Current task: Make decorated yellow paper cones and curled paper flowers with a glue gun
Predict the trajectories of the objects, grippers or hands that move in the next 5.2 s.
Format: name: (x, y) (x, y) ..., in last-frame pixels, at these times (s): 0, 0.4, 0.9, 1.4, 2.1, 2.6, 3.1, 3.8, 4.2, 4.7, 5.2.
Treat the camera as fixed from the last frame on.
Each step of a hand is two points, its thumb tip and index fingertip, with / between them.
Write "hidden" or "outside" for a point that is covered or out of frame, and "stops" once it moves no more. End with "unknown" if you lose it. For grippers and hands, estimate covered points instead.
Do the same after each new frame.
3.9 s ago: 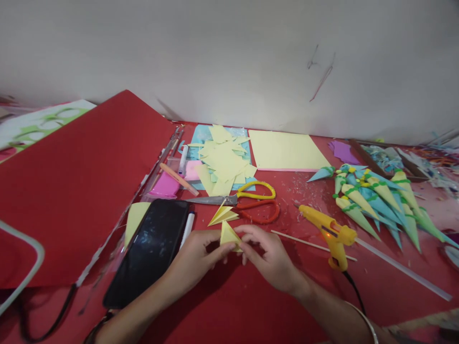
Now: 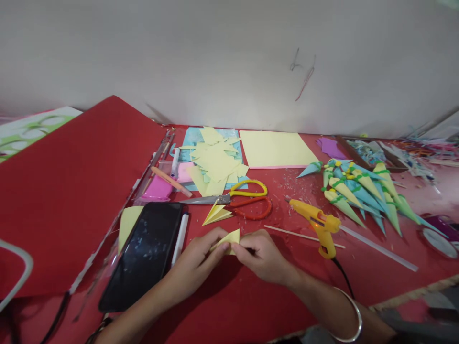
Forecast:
folded yellow paper triangle: (229, 241) (217, 244) (219, 225) (220, 232) (235, 221) (233, 222) (218, 235) (225, 238) (224, 234) (220, 231) (220, 234)
folded yellow paper triangle: (217, 214) (217, 214) (217, 214) (217, 214) (217, 214) (227, 229) (229, 223) stops
thin wooden stick: (304, 237) (305, 238) (282, 240) (255, 243) (263, 234) (262, 234) (251, 242) (254, 242) (251, 245) (250, 243) (256, 243)
left hand: (230, 244)/(226, 257) (222, 241)/(210, 256) (216, 225)/(216, 221) (221, 231)/(218, 237) (207, 227)/(207, 212) (218, 237)/(222, 211) (220, 233)/(216, 258) (228, 245)/(230, 251) (227, 240)/(222, 260) (219, 232)/(215, 258) (221, 236)/(220, 263)
right hand: (231, 246)/(251, 261) (277, 232)/(276, 240) (271, 234)/(267, 243) (234, 244)/(234, 248) (242, 230)/(243, 241) (242, 232)/(242, 242) (233, 247)/(229, 249) (229, 248)/(229, 255) (227, 248)/(226, 254) (230, 243)/(231, 253) (228, 248)/(235, 252)

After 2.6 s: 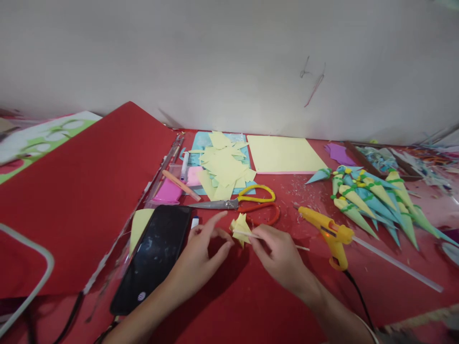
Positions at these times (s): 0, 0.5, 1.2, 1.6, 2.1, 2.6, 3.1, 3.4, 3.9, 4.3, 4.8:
folded yellow paper triangle: (242, 227) (228, 240) (234, 243) (233, 239) (229, 236) (229, 239) (229, 243) (229, 249) (226, 246) (223, 241) (228, 244)
thin wooden stick: (273, 241) (263, 249) (265, 249) (262, 252) (261, 251) (267, 250) (262, 255) (262, 257) (267, 256) (276, 256) (266, 256)
left hand: (227, 241)/(231, 215) (230, 239)/(226, 264) (238, 250)/(239, 257) (236, 245)/(231, 265) (229, 237)/(225, 263) (231, 241)/(229, 268) (234, 248)/(226, 278) (241, 262)/(227, 279) (238, 250)/(218, 288) (234, 240)/(229, 279) (232, 245)/(228, 266)
right hand: (252, 237)/(251, 248) (242, 253)/(238, 255) (238, 253)/(237, 260) (236, 253)/(235, 259) (239, 249)/(240, 258) (238, 253)/(244, 258) (238, 258)/(246, 272) (240, 260)/(243, 274) (238, 260)/(243, 268) (245, 256)/(236, 246) (239, 256)/(242, 266)

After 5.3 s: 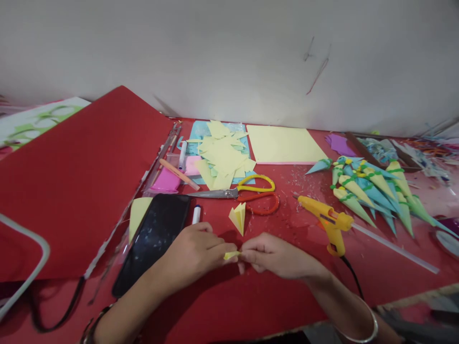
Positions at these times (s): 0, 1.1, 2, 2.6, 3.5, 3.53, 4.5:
folded yellow paper triangle: (231, 255) (233, 247) (233, 244) (226, 226) (233, 244) (233, 241) (236, 250)
thin wooden stick: (251, 256) (256, 255) (255, 252) (261, 237) (254, 250) (254, 249) hidden
left hand: (235, 254)/(235, 257) (237, 253)/(239, 252) (239, 251)/(238, 252) (229, 228)/(220, 255) (235, 243)/(240, 254) (234, 240)/(238, 253) (232, 241)/(235, 255)
right hand: (239, 254)/(241, 275) (276, 216)/(269, 206) (262, 230)/(264, 218) (238, 245)/(234, 235) (239, 250)/(242, 268) (238, 249)/(239, 264) (239, 253)/(238, 279)

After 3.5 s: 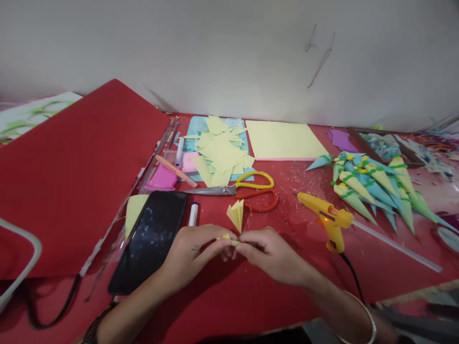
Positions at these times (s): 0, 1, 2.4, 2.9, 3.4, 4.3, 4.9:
folded yellow paper triangle: (229, 239) (231, 248) (199, 206) (203, 205) stops
folded yellow paper triangle: (236, 214) (236, 214) (236, 214) (226, 214) (221, 215) (226, 221) (224, 225)
thin wooden stick: (251, 247) hidden (261, 234) (253, 234) (260, 237) (270, 239) (266, 241)
left hand: (230, 238)/(234, 251) (228, 239)/(231, 253) (202, 207)/(202, 192) (221, 219)/(222, 219) (215, 216)/(210, 209) (226, 225)/(227, 211) (227, 230)/(222, 238)
right hand: (235, 247)/(236, 262) (234, 252)/(234, 277) (239, 225)/(237, 228) (235, 236)/(233, 230) (236, 234)/(237, 230) (241, 233)/(240, 231) (234, 239)/(240, 242)

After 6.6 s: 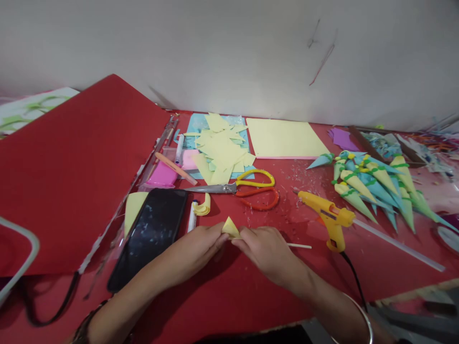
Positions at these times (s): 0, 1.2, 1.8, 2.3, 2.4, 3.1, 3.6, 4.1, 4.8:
thin wooden stick: (268, 242) (266, 238) (262, 244) (261, 244) (261, 244) (262, 242) (266, 245) (262, 243) (257, 248)
left hand: (228, 234)/(221, 254) (230, 225)/(230, 249) (236, 246)/(233, 247) (234, 244)/(228, 258) (233, 241)/(228, 255) (231, 234)/(227, 252) (234, 230)/(233, 256) (228, 228)/(225, 257) (229, 233)/(233, 249)
right hand: (231, 240)/(242, 246) (234, 237)/(242, 243) (236, 241)/(239, 258) (232, 249)/(241, 254) (231, 248)/(240, 250) (234, 242)/(240, 247) (236, 240)/(243, 257) (234, 241)/(237, 247) (232, 246)/(235, 269)

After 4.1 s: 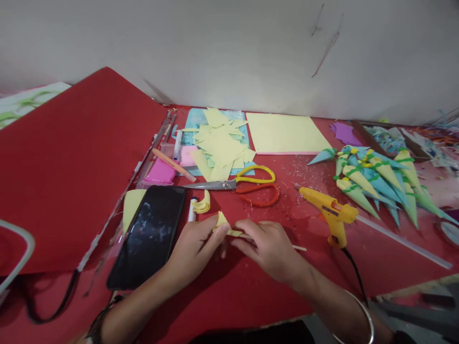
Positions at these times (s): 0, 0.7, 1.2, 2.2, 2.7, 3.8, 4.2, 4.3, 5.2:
folded yellow paper triangle: (223, 224) (224, 232) (224, 232) (224, 232) (220, 261) (173, 194) (191, 197) (198, 202) (230, 219)
thin wooden stick: (263, 240) (257, 245) (260, 243) (258, 242) (249, 266) (213, 162) (217, 161) stops
left hand: (227, 226)/(224, 254) (229, 230)/(232, 247) (232, 232)/(235, 240) (228, 231)/(235, 235) (205, 259)/(206, 278) (161, 181)/(160, 208) (179, 187)/(181, 204) (186, 192)/(189, 206) (233, 226)/(237, 222)
right hand: (234, 238)/(237, 244) (231, 244)/(235, 266) (233, 243)/(237, 257) (236, 241)/(238, 261) (227, 261)/(235, 293) (224, 142)/(220, 139) (226, 171)/(225, 158) (216, 195)/(214, 178) (239, 218)/(236, 217)

